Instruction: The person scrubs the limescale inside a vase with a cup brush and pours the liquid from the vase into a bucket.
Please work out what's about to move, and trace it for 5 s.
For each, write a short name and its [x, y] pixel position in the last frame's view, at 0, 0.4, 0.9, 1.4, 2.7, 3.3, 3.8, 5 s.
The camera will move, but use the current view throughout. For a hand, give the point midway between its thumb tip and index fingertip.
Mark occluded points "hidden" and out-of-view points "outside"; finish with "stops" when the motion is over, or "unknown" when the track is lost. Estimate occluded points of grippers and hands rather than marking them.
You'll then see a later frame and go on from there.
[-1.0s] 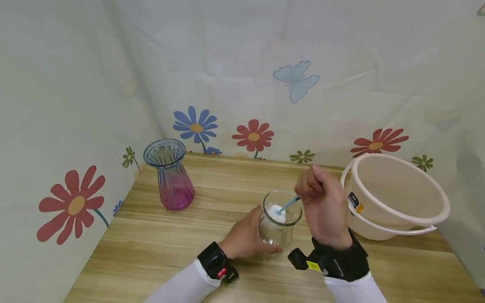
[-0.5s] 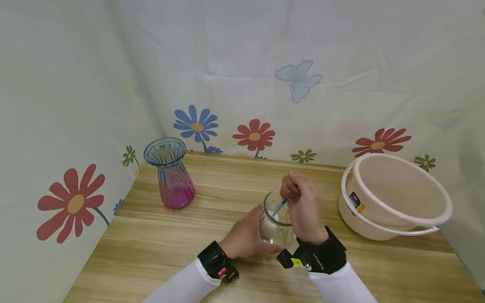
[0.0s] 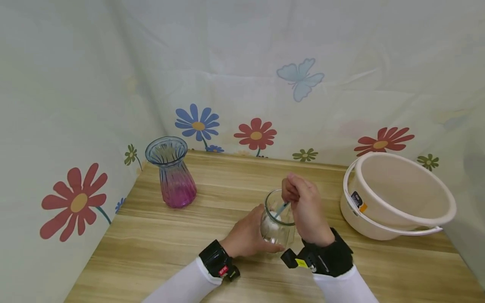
cup brush with white sponge head and blue handle: [282, 209] [288, 208] [292, 206] [296, 204] [284, 207] [290, 210] [293, 208] [295, 207]
right hand: [296, 183] [306, 181] [317, 182] [332, 181] [295, 184] [303, 186] [310, 187] [316, 185]

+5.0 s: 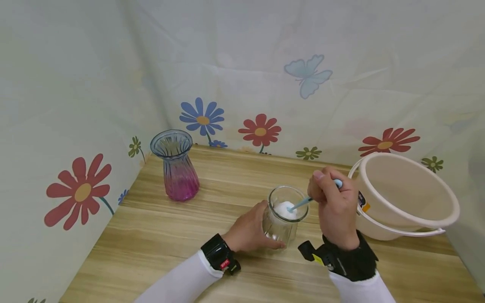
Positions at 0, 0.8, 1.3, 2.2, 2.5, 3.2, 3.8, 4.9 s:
cup brush with white sponge head and blue handle: [301, 204] [295, 210] [296, 211] [301, 199] [300, 200] [296, 211] [290, 215] [300, 202]
right hand: [322, 182] [307, 184] [306, 184] [319, 168] [320, 169] [306, 183] [295, 188] [320, 170]

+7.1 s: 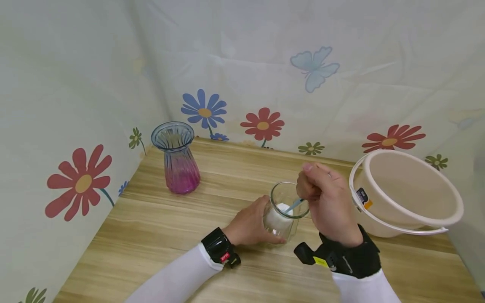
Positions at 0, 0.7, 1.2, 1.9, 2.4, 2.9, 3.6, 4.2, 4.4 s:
cup brush with white sponge head and blue handle: [295, 205] [303, 197] [296, 204] [287, 211] [287, 209] [296, 202] [307, 196] [292, 201] [287, 202]
right hand: [313, 177] [333, 166] [315, 172] [297, 181] [307, 180] [328, 174] [350, 165] [319, 170] [309, 173]

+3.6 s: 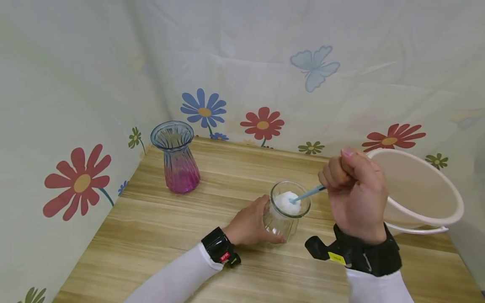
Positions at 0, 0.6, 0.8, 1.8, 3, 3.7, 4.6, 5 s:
cup brush with white sponge head and blue handle: [307, 195] [292, 200] [287, 202] [287, 199] [296, 195] [284, 199] [298, 195] [302, 192]
right hand: [350, 164] [319, 169] [309, 172] [309, 170] [325, 169] [295, 176] [319, 170] [331, 167]

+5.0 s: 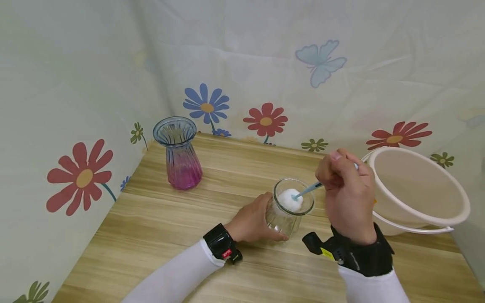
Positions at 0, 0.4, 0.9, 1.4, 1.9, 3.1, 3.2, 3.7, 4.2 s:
cup brush with white sponge head and blue handle: [307, 191] [307, 190] [299, 194] [293, 196] [295, 199] [317, 194] [320, 194] [338, 194] [368, 197]
right hand: [337, 166] [338, 164] [316, 167] [302, 172] [310, 175] [361, 180] [369, 182] [416, 195] [483, 216]

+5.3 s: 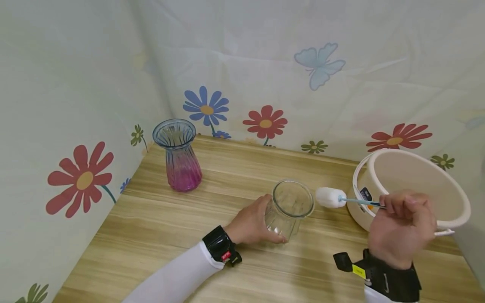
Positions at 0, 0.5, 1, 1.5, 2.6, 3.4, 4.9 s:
cup brush with white sponge head and blue handle: [354, 200] [342, 193] [335, 192] [341, 199] [334, 217] stops
right hand: [403, 205] [373, 191] [366, 191] [362, 198] [347, 235] [344, 229] [281, 211]

